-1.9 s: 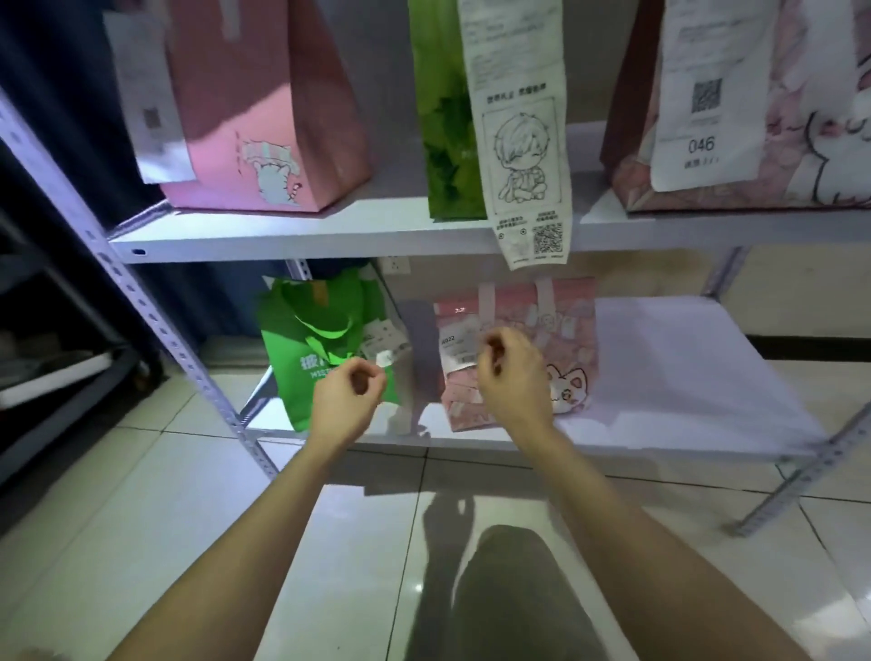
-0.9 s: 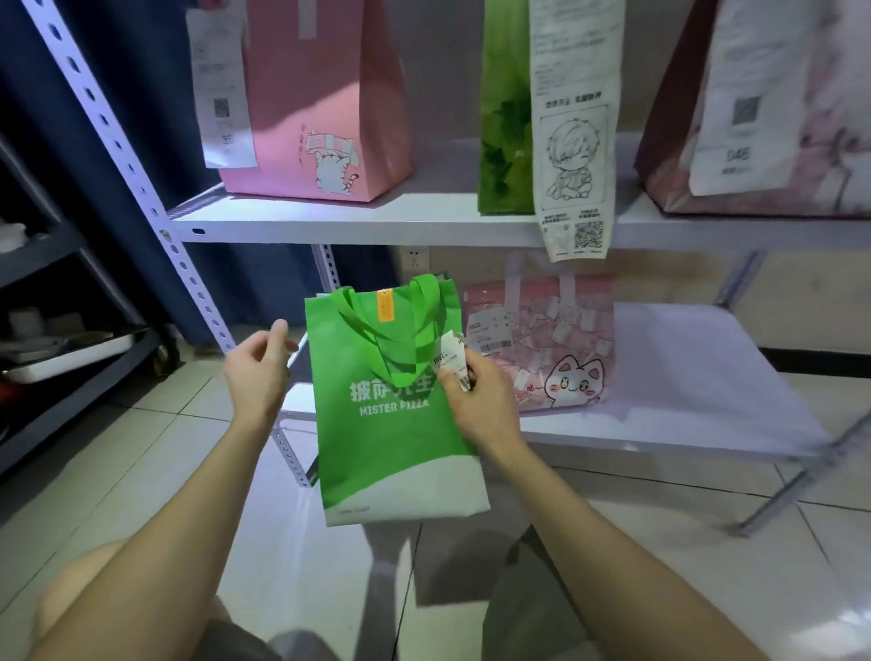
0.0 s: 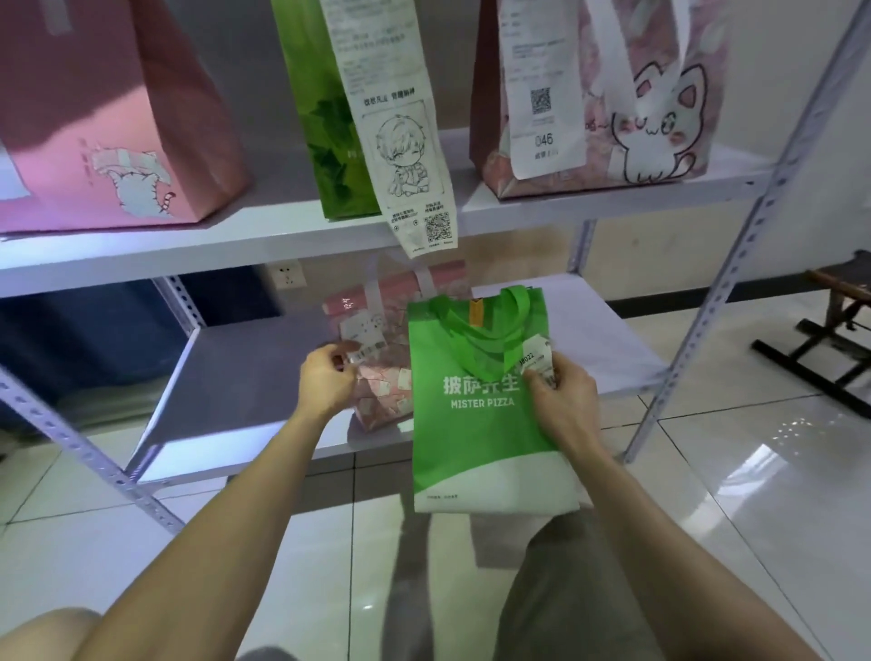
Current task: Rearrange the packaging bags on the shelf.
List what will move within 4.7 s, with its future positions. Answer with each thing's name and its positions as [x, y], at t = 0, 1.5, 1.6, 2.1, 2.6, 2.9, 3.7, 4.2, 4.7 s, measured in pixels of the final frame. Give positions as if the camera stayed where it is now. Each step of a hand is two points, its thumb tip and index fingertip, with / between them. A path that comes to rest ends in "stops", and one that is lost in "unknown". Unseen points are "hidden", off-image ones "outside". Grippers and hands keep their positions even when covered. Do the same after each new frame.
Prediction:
green Mister Pizza bag: [487, 402] [432, 336] [434, 338] [443, 330] stops
pink patterned cat bag with small label: [385, 348] [266, 364] [266, 364] [266, 364] [283, 362] [282, 362] [239, 381] [237, 374] [234, 383]
left hand: [350, 366]/[358, 347] [389, 400]/[398, 390] [391, 401]/[394, 390] [275, 421]/[277, 423] [233, 437]/[201, 420] [248, 464]/[227, 437] [244, 443]/[184, 427] [237, 435]/[182, 422] [232, 444]/[175, 426]
right hand: [529, 371]/[528, 365] [477, 383]/[472, 360] [475, 387]/[474, 362] [368, 387]/[369, 378] [302, 395]/[352, 375] [286, 395]/[351, 375] [297, 431]/[328, 417] [274, 426]/[318, 386] [302, 427]/[325, 390]

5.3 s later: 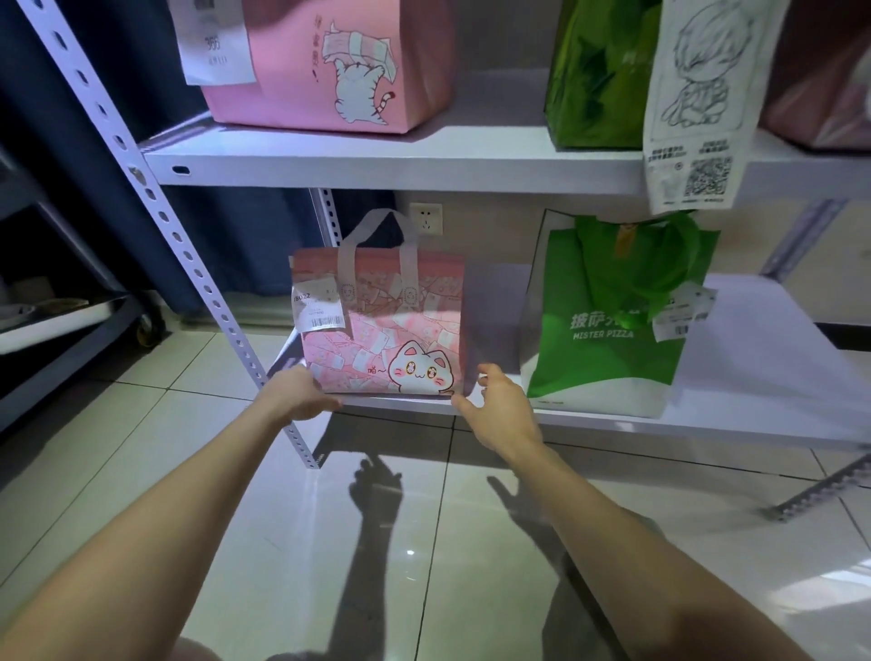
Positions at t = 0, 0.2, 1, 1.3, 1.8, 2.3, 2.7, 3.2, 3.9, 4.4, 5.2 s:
plain pink bag with receipt 366: [320, 63] [320, 63] [320, 63] [320, 63] [320, 63] [343, 7] [368, 10] [329, 10] [523, 360] [834, 408] [812, 362]
left hand: [341, 400]/[327, 377] [330, 405]/[306, 402] [347, 396]/[331, 372] [340, 369]/[330, 349] [243, 108]/[208, 60] [280, 110]/[239, 75] [282, 115]/[251, 55] [211, 110]/[178, 59] [482, 488]/[419, 451] [774, 466]/[726, 429] [740, 409]/[736, 396]
right hand: [456, 397]/[482, 367] [458, 401]/[485, 370] [458, 401]/[474, 376] [431, 363]/[434, 340] [348, 54]/[405, 13] [383, 97]/[422, 76] [387, 78]/[474, 46] [382, 108]/[481, 59] [663, 460]/[705, 411] outside outside

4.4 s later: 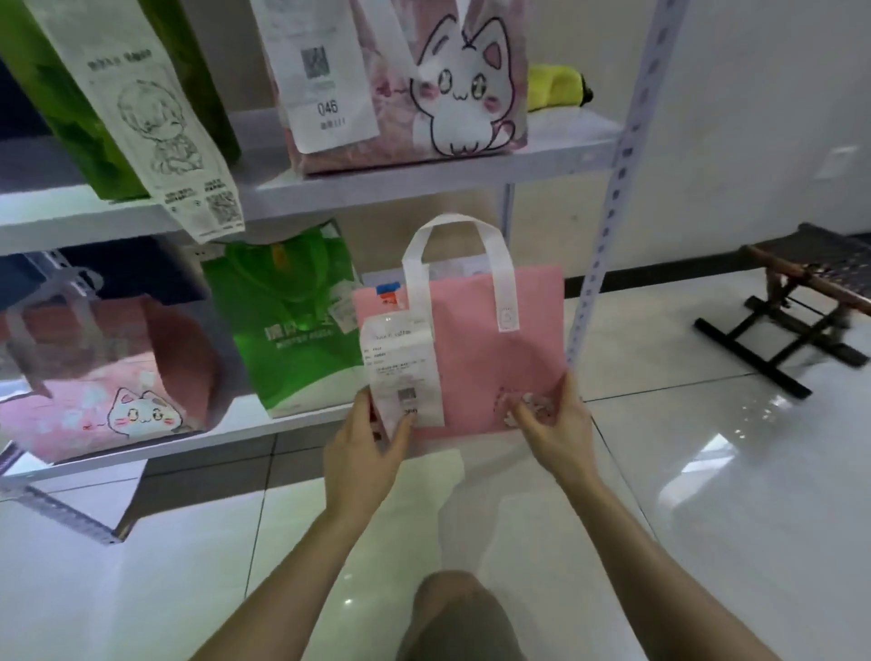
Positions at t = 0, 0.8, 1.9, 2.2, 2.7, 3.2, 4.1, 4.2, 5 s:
plain pink bag with receipt 366: [463, 354] [467, 321] [467, 321] [467, 321] [467, 321] [467, 321] [467, 321] [467, 321] [465, 329]
pink patterned cat bag with receipt 046: [401, 79] [401, 79] outside outside outside outside outside stops
left hand: [414, 414]/[383, 394] [407, 374]/[401, 364] [227, 150]/[130, 67] outside outside outside [236, 397]/[244, 371] [299, 398]/[303, 374] [408, 370]/[396, 342]
right hand: [512, 398]/[540, 370] [521, 324]/[532, 314] [315, 78]/outside outside outside outside [372, 390]/[375, 383] [432, 394]/[440, 382] [516, 370]/[541, 343]

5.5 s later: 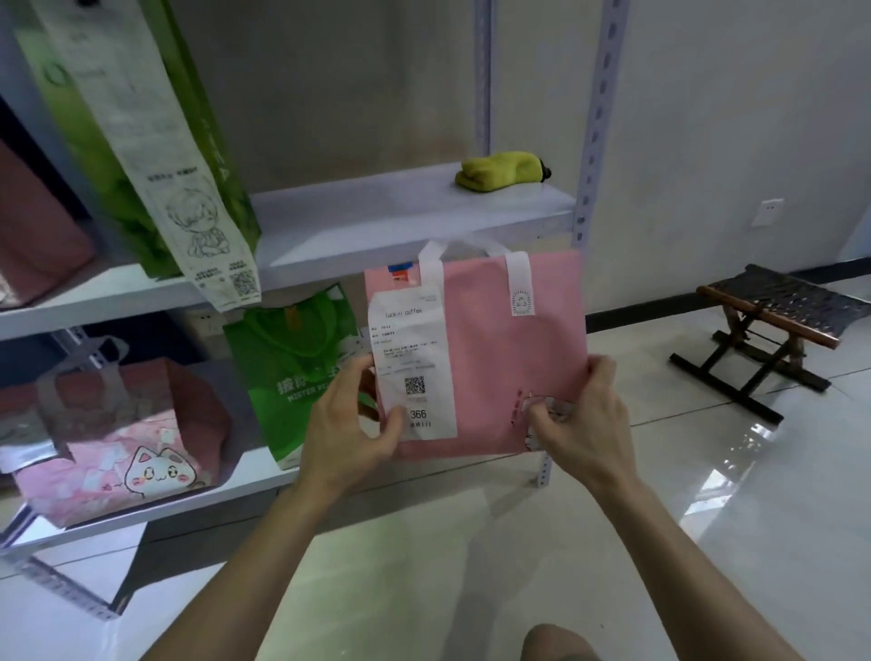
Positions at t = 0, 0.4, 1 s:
plain pink bag with receipt 366: [476, 354] [402, 90] [391, 138]
left hand: [404, 407]/[384, 364] [306, 156]/[260, 95] [337, 241]/[314, 211]
right hand: [538, 402]/[577, 375] [519, 138]/[565, 93] [445, 208]/[474, 180]

